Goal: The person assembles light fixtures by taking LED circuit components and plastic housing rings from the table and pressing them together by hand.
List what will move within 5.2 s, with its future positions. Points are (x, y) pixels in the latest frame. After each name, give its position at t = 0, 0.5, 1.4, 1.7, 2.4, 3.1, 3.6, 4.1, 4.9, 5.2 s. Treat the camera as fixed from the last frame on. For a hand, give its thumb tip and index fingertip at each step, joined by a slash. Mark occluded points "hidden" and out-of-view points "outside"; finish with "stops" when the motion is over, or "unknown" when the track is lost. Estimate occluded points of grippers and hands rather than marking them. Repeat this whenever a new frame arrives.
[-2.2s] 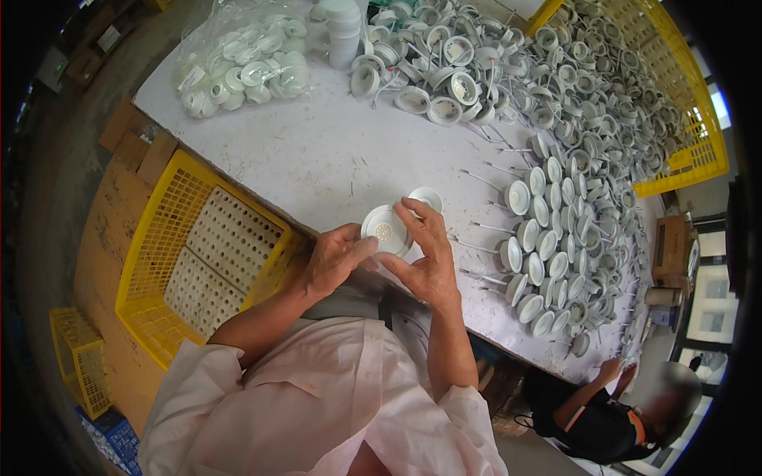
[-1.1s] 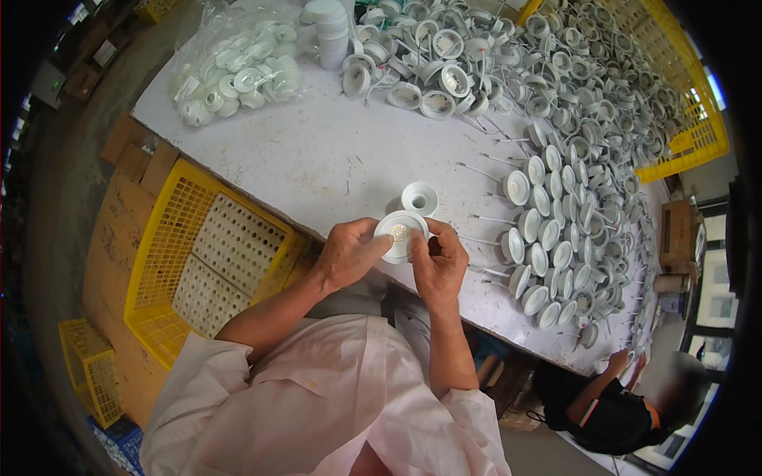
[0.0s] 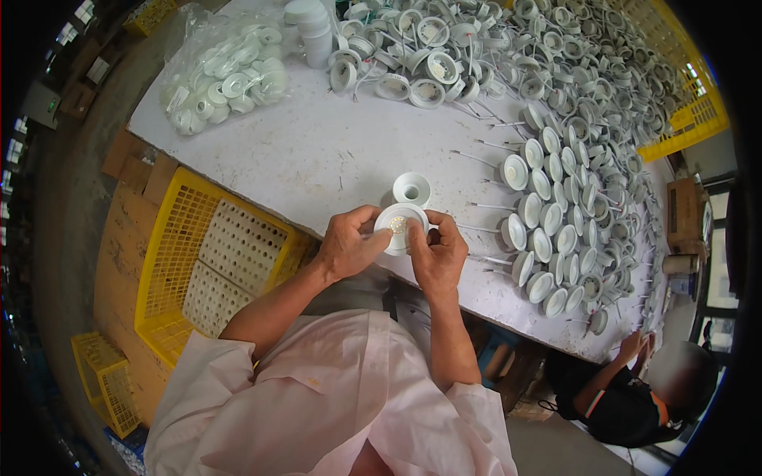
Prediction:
white LED housing with wire: (401, 228) (401, 229) (400, 231) (401, 231) (411, 222) (416, 214) (414, 219) (415, 222) (404, 223) (404, 226)
white plastic reflector ring: (401, 230) (401, 230) (400, 232) (401, 232) (411, 222) (416, 214) (414, 219) (414, 222) (404, 226) (404, 227)
left hand: (387, 232)/(388, 221) (390, 226)/(385, 222) (392, 226)/(381, 226) (392, 228)/(384, 227) (388, 224)/(394, 222) (394, 211)/(405, 211) (402, 209)/(408, 213) (401, 215)/(404, 221) (396, 219)/(396, 203) (398, 219)/(394, 206)
right hand: (412, 226)/(419, 217) (409, 225)/(419, 221) (404, 226)/(421, 218) (407, 227)/(422, 219) (430, 228)/(434, 211) (438, 224)/(449, 201) (421, 211)/(433, 195) (419, 214)/(431, 198) (411, 219)/(428, 207) (411, 220)/(429, 212)

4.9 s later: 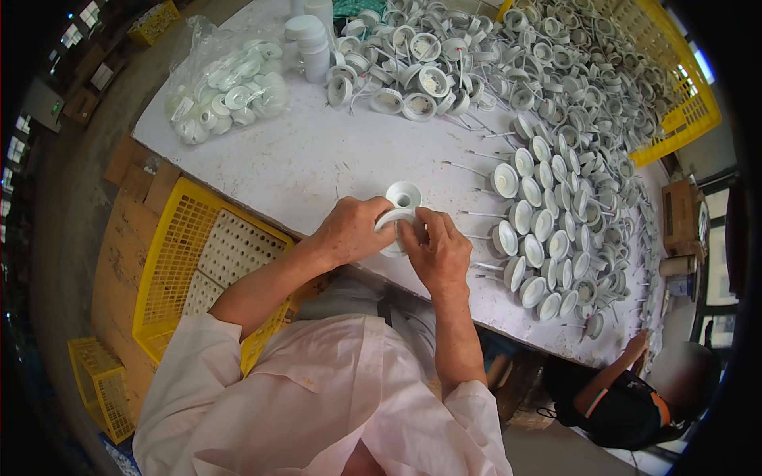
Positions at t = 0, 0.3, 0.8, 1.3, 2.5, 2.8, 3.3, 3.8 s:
white LED housing with wire: (396, 230) (397, 232) (399, 233) (400, 233) (453, 142) (484, 132) (508, 136) (514, 135)
white plastic reflector ring: (396, 232) (397, 233) (399, 234) (400, 234) (452, 143) (482, 133) (507, 136) (513, 136)
left hand: (389, 226)/(388, 211) (391, 226)/(387, 213) (388, 227)/(388, 215) (387, 228)/(395, 212) (424, 143)/(428, 148) (462, 135)/(462, 139) (489, 140)/(483, 141) (496, 140)/(485, 139)
right hand: (403, 225)/(419, 214) (403, 227)/(419, 218) (403, 227)/(420, 216) (406, 229)/(420, 213) (467, 269)/(473, 257) (450, 281)/(454, 274) (435, 287)/(440, 280) (435, 288)/(439, 280)

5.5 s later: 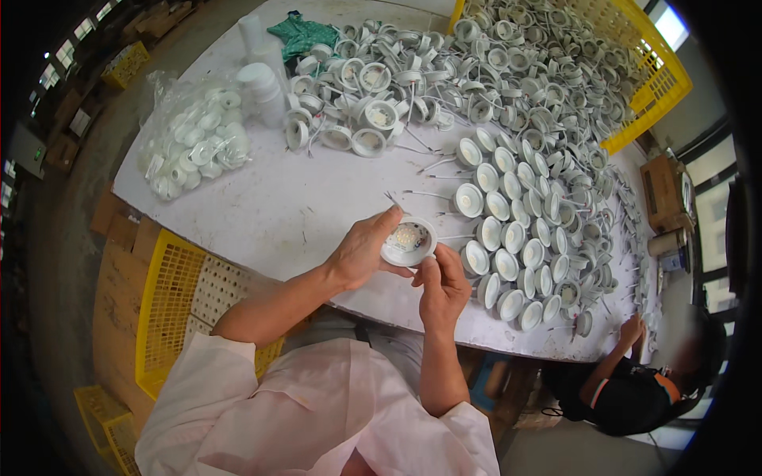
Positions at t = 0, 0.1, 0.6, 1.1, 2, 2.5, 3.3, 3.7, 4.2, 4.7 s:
white LED housing with wire: (408, 242) (409, 249) (443, 258) (368, 242) (299, 233) (306, 247) (316, 249) (329, 259) (332, 266) (336, 266)
white plastic reflector ring: (362, 240) (362, 240) (362, 240) (362, 240) (362, 240) (363, 239) (362, 241) (328, 260) (333, 266) (337, 265)
left hand: (393, 207)/(414, 219) (398, 214)/(418, 236) (432, 290)/(436, 234) (359, 260)/(365, 238) (298, 246)/(307, 234) (302, 258)/(312, 246) (312, 258)/(324, 252) (323, 266)/(335, 262) (327, 270)/(334, 262) (330, 267)/(334, 265)
right hand: (422, 264)/(428, 244) (426, 266)/(428, 248) (455, 267)/(451, 264) (373, 263)/(379, 262) (402, 237)/(409, 224) (362, 258)/(382, 219) (363, 261)/(381, 223) (331, 286)/(342, 234) (353, 262)/(359, 244) (352, 260)/(363, 253)

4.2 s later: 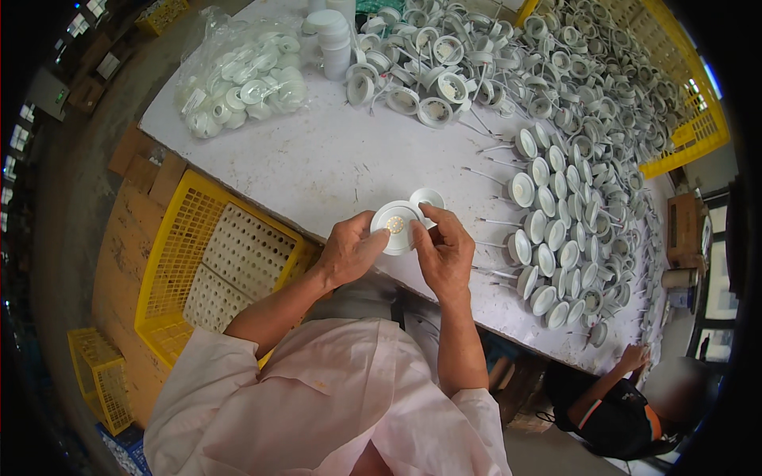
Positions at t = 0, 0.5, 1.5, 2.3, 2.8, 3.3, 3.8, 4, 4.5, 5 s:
white LED housing with wire: (398, 227) (401, 228) (402, 175) (505, 158) (516, 162) stops
white LED housing with wire: (451, 87) (451, 87) (451, 87) (451, 87) (451, 87) (449, 89) (445, 71) (440, 71) (476, 162) (488, 254)
white plastic reflector ring: (398, 227) (401, 228) (402, 175) (505, 158) (516, 162) stops
left hand: (383, 231)/(389, 224) (387, 229)/(388, 228) (381, 195)/(391, 180) (492, 161)/(484, 157) (504, 164)/(495, 157) (432, 106)/(435, 97) (429, 85)/(429, 82) (420, 84)/(423, 78) (431, 181)/(440, 172) (472, 284)/(479, 202)
right hand: (413, 228)/(422, 210) (411, 225)/(423, 220) (468, 249)/(472, 239) (445, 282)/(449, 277) (441, 283)/(445, 277) (441, 282)/(444, 277) (444, 282)/(446, 279) (453, 282)/(454, 279) (475, 255)/(489, 233) (484, 266)/(482, 246)

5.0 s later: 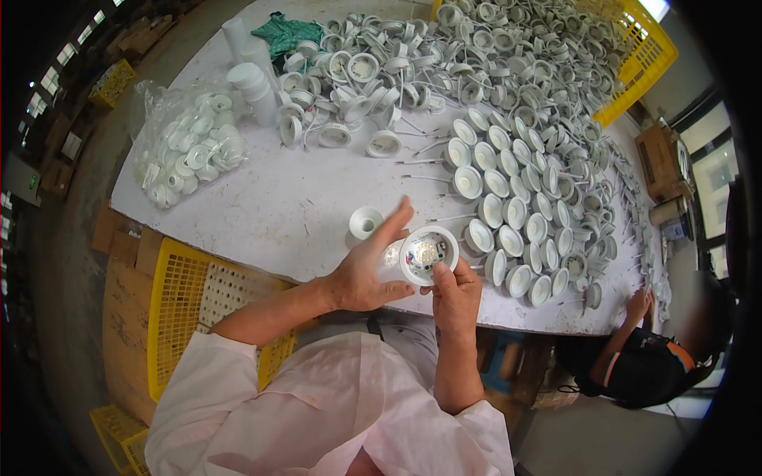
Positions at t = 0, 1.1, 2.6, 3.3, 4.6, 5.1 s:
white LED housing with wire: (429, 255) (352, 256) (343, 252) (351, 264) (359, 266) (365, 269)
white plastic reflector ring: (366, 223) (366, 223) (347, 257) (352, 264) (359, 266) (365, 269)
left hand: (417, 288)/(406, 207) (348, 277)/(353, 268) (334, 269)/(340, 266) (340, 274)/(343, 266) (343, 268)/(346, 259) (350, 279)/(355, 264)
right hand: (434, 266)/(429, 247) (398, 251)/(408, 225) (350, 282)/(355, 236) (365, 263)/(367, 246) (374, 266)/(376, 254) (379, 268)/(382, 256)

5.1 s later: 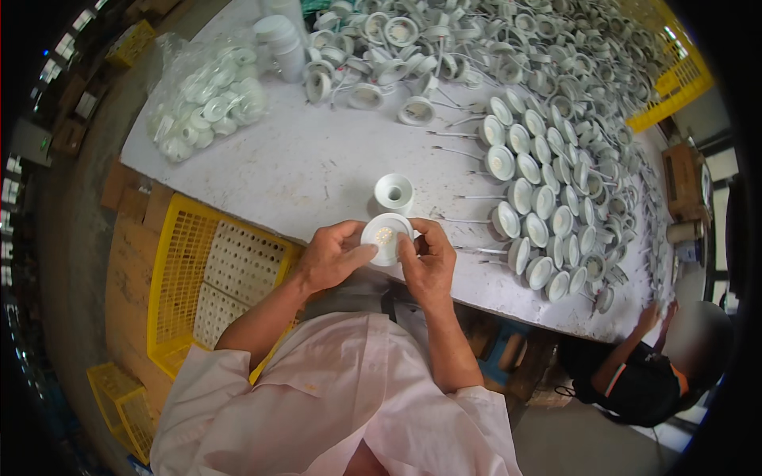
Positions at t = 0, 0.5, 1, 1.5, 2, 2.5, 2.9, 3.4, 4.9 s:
white LED housing with wire: (387, 239) (451, 221) (472, 194) (482, 193) (484, 194) (485, 193) (490, 189) stops
white LED housing with wire: (417, 112) (417, 112) (417, 112) (417, 112) (417, 112) (417, 112) (417, 112) (408, 110) (476, 268)
white plastic reflector ring: (387, 239) (451, 221) (473, 194) (483, 193) (485, 194) (485, 193) (491, 188) stops
left hand: (370, 249)/(376, 234) (437, 233)/(433, 218) (464, 200)/(457, 191) (475, 198)/(465, 190) (477, 199)/(467, 190) (476, 198)/(465, 187) (481, 185)/(471, 170) (400, 106)/(396, 99) (472, 273)/(477, 252)
right hand: (401, 240)/(406, 228) (485, 270)/(492, 258) (471, 278)/(476, 270) (467, 277)/(470, 269) (466, 277)/(468, 270) (464, 277)/(466, 270) (462, 279)/(464, 272) (458, 280)/(461, 274) (487, 271)/(480, 251)

